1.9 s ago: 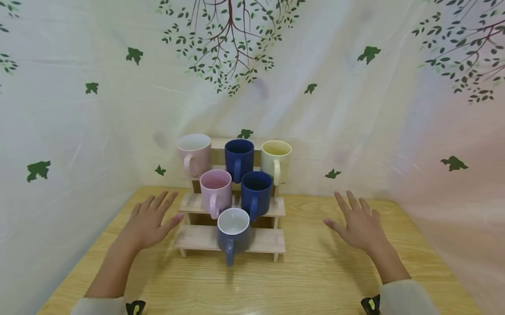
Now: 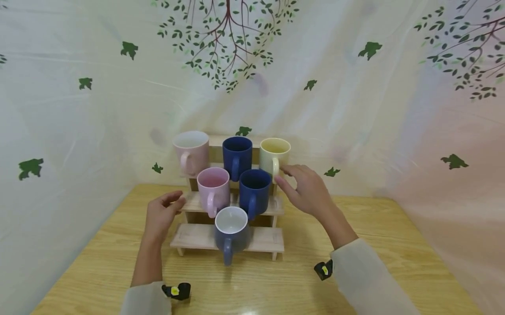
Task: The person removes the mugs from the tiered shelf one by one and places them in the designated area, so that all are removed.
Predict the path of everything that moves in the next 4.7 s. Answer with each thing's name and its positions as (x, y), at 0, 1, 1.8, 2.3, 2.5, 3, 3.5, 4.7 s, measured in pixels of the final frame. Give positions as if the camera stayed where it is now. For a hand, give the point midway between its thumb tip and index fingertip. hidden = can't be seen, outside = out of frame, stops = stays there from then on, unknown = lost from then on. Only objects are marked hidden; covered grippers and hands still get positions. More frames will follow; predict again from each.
yellow mug: (275, 157) (274, 158) (278, 159) (292, 164) (307, 163) (332, 172) (350, 183) (365, 198)
right hand: (279, 173) (276, 162) (285, 168) (305, 174) (316, 174) (339, 182) (359, 193) (372, 207)

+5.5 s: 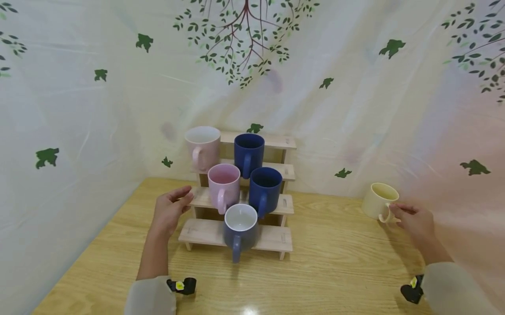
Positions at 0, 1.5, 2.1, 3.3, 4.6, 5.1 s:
yellow mug: (380, 200) (393, 203) stops
dark blue mug: (249, 152) (249, 152) (249, 152) (248, 153) (245, 146) (250, 131)
right hand: (389, 207) (312, 162) (276, 162) (244, 167) (244, 158) (250, 148)

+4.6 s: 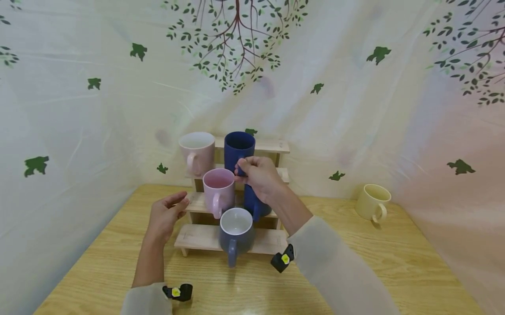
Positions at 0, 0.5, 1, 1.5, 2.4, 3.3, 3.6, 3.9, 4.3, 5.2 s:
dark blue mug: (239, 151) (244, 137) (277, 129) (319, 132) (344, 173) (344, 196) (346, 199) (345, 199) (345, 199) (348, 203)
right hand: (238, 162) (243, 152) (277, 143) (317, 146) (345, 182) (349, 207) (350, 209) (351, 208) (350, 208) (359, 188)

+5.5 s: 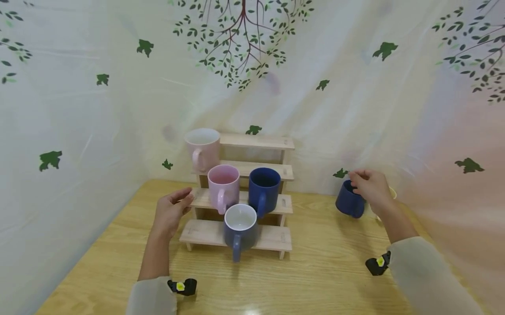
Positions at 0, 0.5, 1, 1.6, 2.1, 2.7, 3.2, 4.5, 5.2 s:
pale pink mug with white inside: (203, 149) (203, 149) (203, 149) (203, 149) (203, 149) (203, 149) (202, 147) (200, 148) (202, 132)
right hand: (349, 171) (312, 156) (269, 154) (229, 159) (207, 162) (196, 161) (194, 160) (195, 156) (202, 144)

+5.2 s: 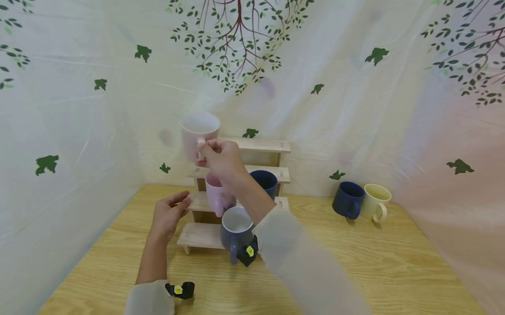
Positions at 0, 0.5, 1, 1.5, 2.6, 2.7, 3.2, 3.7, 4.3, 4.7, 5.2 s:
pale pink mug with white inside: (200, 136) (233, 124) (278, 118) (314, 123) (324, 166) (323, 171) (322, 185) (322, 194) (323, 194) stops
right hand: (200, 147) (233, 136) (278, 129) (311, 136) (325, 176) (325, 179) (324, 194) (325, 201) (324, 203) (325, 203) (329, 200)

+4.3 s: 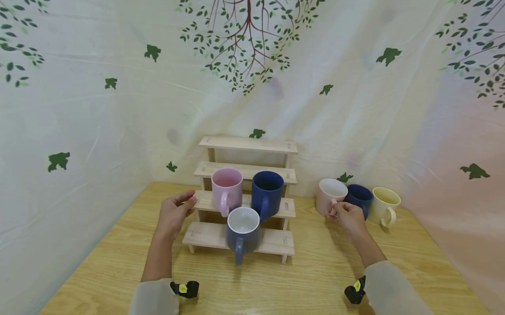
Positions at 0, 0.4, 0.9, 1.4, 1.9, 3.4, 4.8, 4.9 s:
dark blue mug: (267, 192) (267, 192) (267, 192) (267, 192) (267, 192) (267, 191) (280, 198) (280, 197)
right hand: (331, 206) (332, 206) (336, 202) (319, 200) (295, 206) (262, 209) (299, 205) (299, 205)

